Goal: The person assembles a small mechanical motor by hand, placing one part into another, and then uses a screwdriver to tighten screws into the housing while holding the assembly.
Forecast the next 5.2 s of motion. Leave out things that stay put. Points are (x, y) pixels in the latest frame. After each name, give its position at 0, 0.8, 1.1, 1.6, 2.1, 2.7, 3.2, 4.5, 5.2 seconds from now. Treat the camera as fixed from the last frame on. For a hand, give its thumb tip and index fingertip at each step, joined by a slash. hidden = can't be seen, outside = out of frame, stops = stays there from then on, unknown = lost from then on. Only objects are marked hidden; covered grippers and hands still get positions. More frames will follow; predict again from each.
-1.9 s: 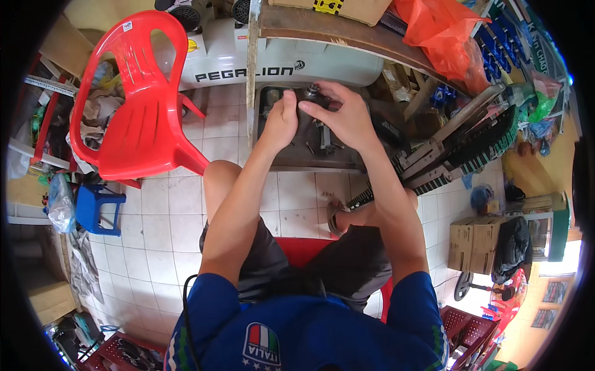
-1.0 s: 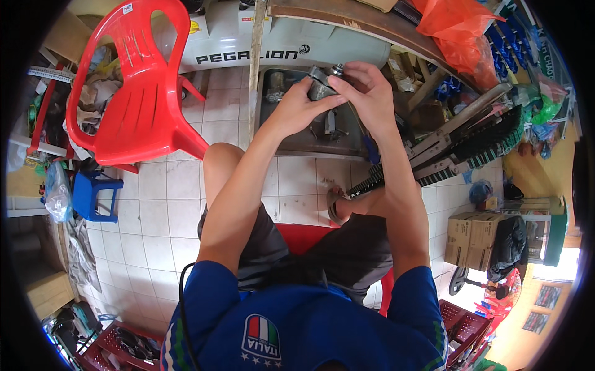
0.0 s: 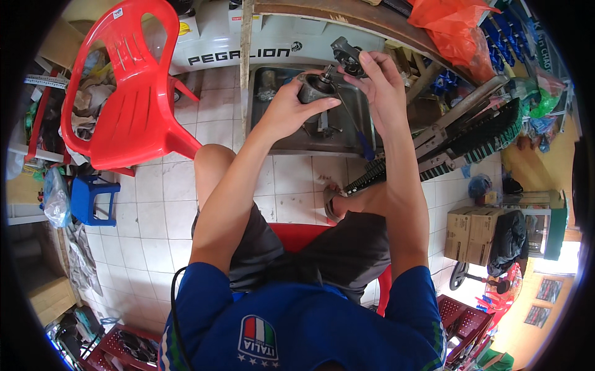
cylindrical motor housing with shaft: (316, 89) (318, 92) (316, 96) (312, 102) (302, 100) (316, 113) (313, 98) (314, 104) (321, 107)
metal motor end cap: (349, 58) (363, 59) (358, 70) (359, 80) (350, 84) (353, 83) stops
left hand: (336, 103)/(326, 79) (340, 119)/(328, 73) (332, 116)/(325, 85) (329, 119)/(323, 94) (322, 115)/(312, 96) (329, 127)/(328, 98) (331, 112)/(322, 89) (315, 90)/(325, 88) (317, 88)/(327, 90)
right hand: (364, 56)/(361, 55) (386, 51)/(360, 53) (384, 64)/(354, 63) (381, 75)/(350, 75) (370, 82)/(343, 78) (373, 81)/(345, 76) (373, 83)/(348, 77) stops

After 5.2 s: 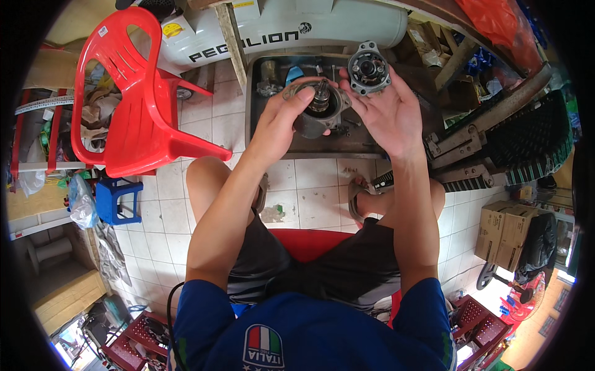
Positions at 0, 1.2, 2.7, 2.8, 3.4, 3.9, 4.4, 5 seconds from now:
cylindrical motor housing with shaft: (318, 108) (312, 104) (319, 88) (329, 93) (337, 114) (328, 115) (327, 117) (331, 111)
metal motor end cap: (368, 70) hidden (358, 78) (358, 89) (331, 83) (331, 87) (331, 86) (335, 79)
left hand: (307, 86)/(327, 84) (299, 82)/(323, 79) (338, 111)/(310, 67) (348, 124)/(322, 72) (337, 124)/(323, 64) (327, 125)/(331, 80) (327, 128)/(330, 78) (328, 123)/(330, 67)

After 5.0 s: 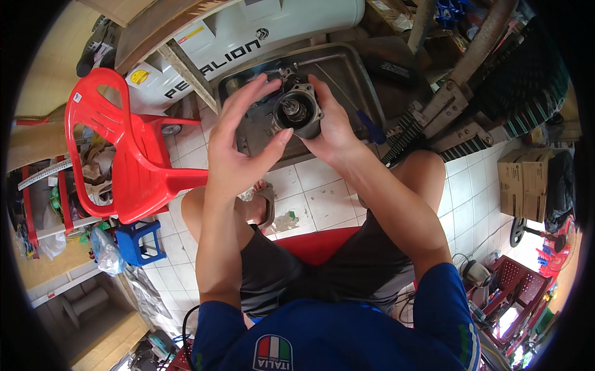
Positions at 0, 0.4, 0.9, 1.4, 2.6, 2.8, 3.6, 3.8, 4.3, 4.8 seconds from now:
cylindrical motor housing with shaft: (297, 112) (299, 111) (301, 112) (310, 115) (326, 132) (324, 131) (308, 122) (307, 121) (310, 112) (307, 111)
left hand: (286, 129)/(263, 74) (281, 133)/(255, 77) (290, 138)/(261, 77) (301, 152)/(265, 89) (314, 154)/(295, 94) (325, 171)/(306, 96) (329, 182)/(266, 78) (312, 180)/(250, 82) (220, 114)/(229, 69) (315, 148)/(262, 73)
right hand: (316, 80)/(296, 77) (315, 80)/(294, 77) (316, 79)/(292, 76) (317, 73)/(288, 79) (304, 71)/(283, 96) (306, 71)/(284, 91) (310, 76)/(282, 84) (311, 77)/(282, 81) (317, 76)/(294, 78) (316, 79)/(295, 81)

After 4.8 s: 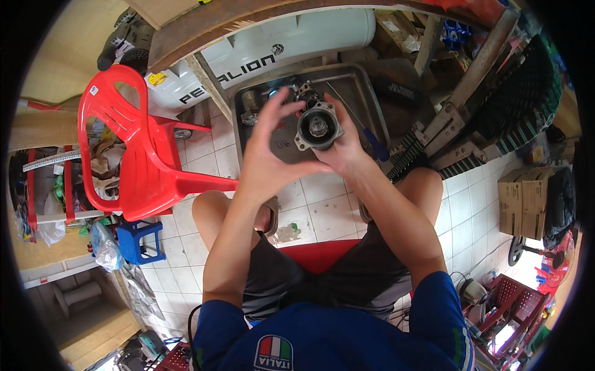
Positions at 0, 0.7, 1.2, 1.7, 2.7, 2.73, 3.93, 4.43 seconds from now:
cylindrical motor housing with shaft: (318, 126) (261, 113) (288, 118) (287, 118) (282, 127) stops
metal motor end cap: (307, 95) (333, 86) (331, 84) (332, 82) (309, 93) (307, 92) (300, 93) (303, 95)
left hand: (325, 160)/(282, 88) (279, 120)/(242, 90) (301, 127)/(275, 97) (301, 130)/(277, 101) (315, 125)/(287, 88) (313, 124)/(284, 87) (287, 121)/(289, 107) (286, 124)/(291, 112)
right hand: (328, 98)/(309, 98) (349, 78)/(327, 82) (350, 76)/(324, 80) (352, 74)/(326, 77) (334, 79)/(296, 90) (334, 79)/(296, 89) (331, 87)/(308, 77) (335, 86)/(308, 77)

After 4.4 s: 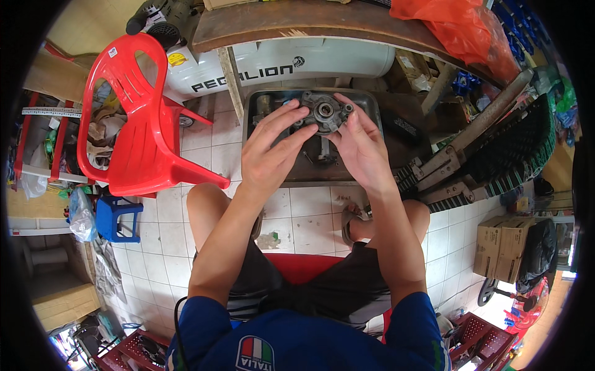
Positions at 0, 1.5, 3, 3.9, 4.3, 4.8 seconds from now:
metal motor end cap: (325, 112) (283, 99) (288, 98) (299, 105) stops
long blue-handled screwdriver: hidden (361, 144) (367, 165) (350, 173) (351, 174) (354, 177)
left hand: (303, 135)/(313, 125) (264, 100)/(278, 98) (283, 107)/(284, 89) (296, 115)/(292, 92) (297, 116)/(292, 92) (303, 119)/(294, 92)
right hand: (356, 111)/(332, 96) (368, 136)/(377, 129) (387, 223)/(395, 203) (377, 224)/(386, 202) (378, 224)/(387, 203) (383, 225)/(392, 205)

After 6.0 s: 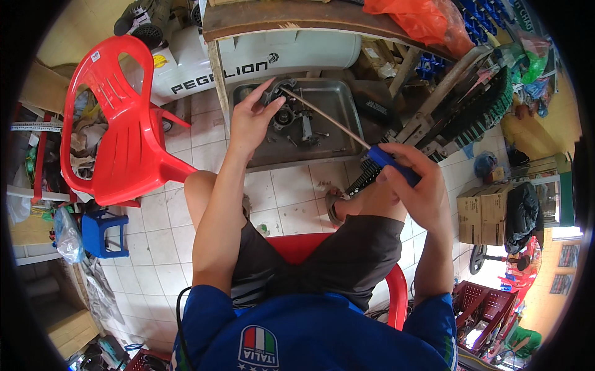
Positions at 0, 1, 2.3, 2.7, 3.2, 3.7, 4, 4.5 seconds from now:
long blue-handled screwdriver: (350, 133) (348, 126) (357, 122) (356, 123) (360, 124) (362, 125) (362, 125) (361, 131)
right hand: (388, 171)/(383, 150) (389, 160)/(387, 141) (391, 148)/(395, 132) (397, 158)/(389, 139) (395, 158)/(389, 138) (395, 148)/(394, 135) (397, 156)/(395, 137) (409, 167)/(401, 138)

